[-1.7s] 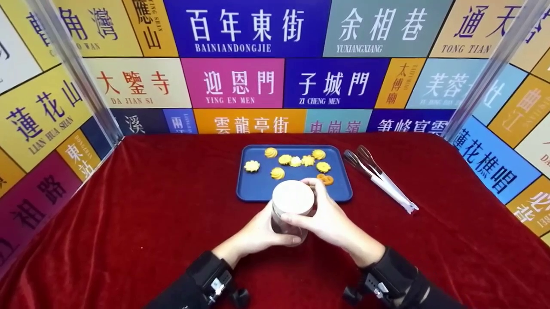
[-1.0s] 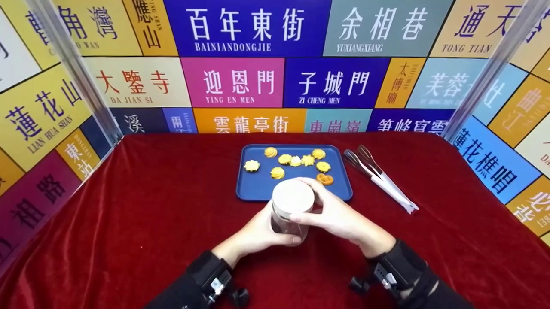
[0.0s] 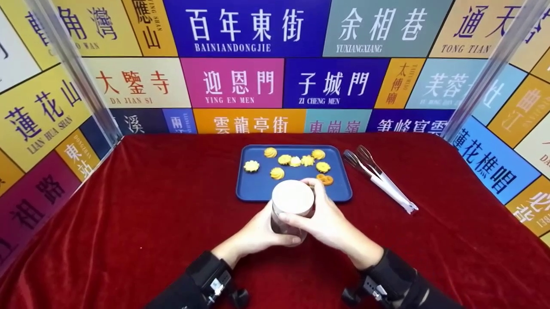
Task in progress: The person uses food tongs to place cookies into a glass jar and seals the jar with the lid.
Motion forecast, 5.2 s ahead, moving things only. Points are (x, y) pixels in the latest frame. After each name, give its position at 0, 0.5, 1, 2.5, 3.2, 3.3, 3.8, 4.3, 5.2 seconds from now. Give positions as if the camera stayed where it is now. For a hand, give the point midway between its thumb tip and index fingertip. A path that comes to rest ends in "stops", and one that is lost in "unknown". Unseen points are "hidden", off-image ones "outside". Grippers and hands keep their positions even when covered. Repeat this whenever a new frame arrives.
round cream jar lid: (293, 197) (293, 197) (293, 197) (293, 196) (293, 196) (293, 197) (293, 195) (313, 173) (332, 175)
right hand: (296, 195) (296, 194) (297, 192) (295, 195) (296, 195) (297, 195) (297, 194) (315, 171) (332, 165)

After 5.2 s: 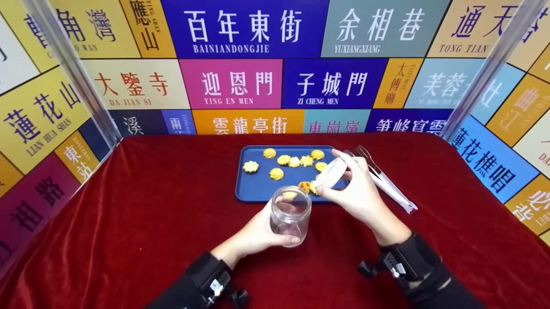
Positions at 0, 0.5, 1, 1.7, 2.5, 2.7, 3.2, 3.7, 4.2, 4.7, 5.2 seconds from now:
round cream jar lid: (331, 175) (329, 193) (330, 215) (331, 220) (339, 225) stops
metal tongs with white handles: (379, 179) (379, 179) (379, 179) (379, 179) (379, 179) (379, 179) (379, 179) (381, 178) (383, 176) (375, 170) (368, 182)
right hand: (330, 166) (326, 190) (330, 215) (332, 221) (338, 199) (360, 175) (388, 174) (389, 180) (388, 177) (380, 173) (374, 185)

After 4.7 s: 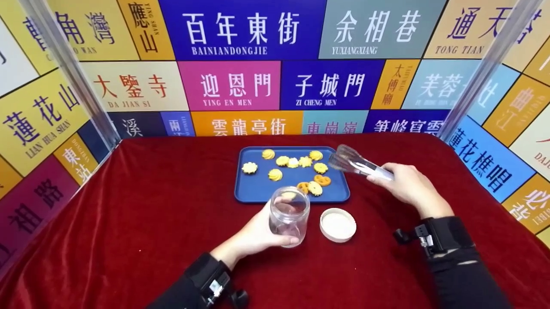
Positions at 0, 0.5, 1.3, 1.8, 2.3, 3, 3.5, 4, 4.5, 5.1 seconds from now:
metal tongs with white handles: (373, 170) (366, 182) (357, 183) (354, 185) (354, 185) (362, 175) (363, 167) (349, 179) (344, 195) (343, 196)
round orange cookie with holes: (322, 180) (322, 180) (326, 177) (324, 176) (324, 176) (327, 165) (322, 155) (298, 169) (288, 197) (288, 198)
right hand: (378, 173) (372, 185) (363, 188) (358, 192) (358, 191) (367, 182) (370, 175) (354, 187) (350, 203) (349, 203)

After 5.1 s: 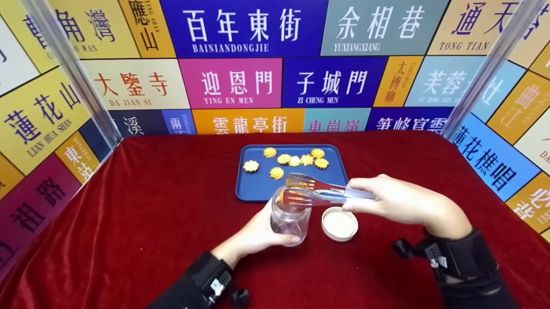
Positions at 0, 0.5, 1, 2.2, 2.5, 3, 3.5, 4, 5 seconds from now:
metal tongs with white handles: (345, 195) (345, 194) (346, 191) (353, 188) (352, 190) (352, 189) (352, 186) (352, 185) (362, 173)
round orange cookie with holes: (290, 197) (284, 226) stops
round yellow scalloped cookie: (316, 187) (316, 187) (316, 187) (316, 187) (316, 187) (318, 184) (319, 179) (320, 176) (322, 161)
right hand: (351, 202) (352, 202) (352, 198) (362, 193) (358, 195) (360, 195) (361, 193) (358, 192) (368, 179)

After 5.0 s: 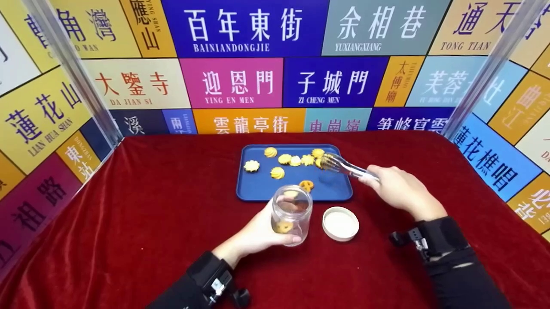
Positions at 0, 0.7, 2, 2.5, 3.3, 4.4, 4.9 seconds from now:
metal tongs with white handles: (363, 173) (359, 166) (342, 192) (342, 192) (349, 173) stops
round yellow scalloped cookie: (323, 161) (314, 152) (293, 186) (294, 186) (296, 228) stops
right hand: (369, 179) (367, 173) (351, 199) (350, 199) (354, 181) stops

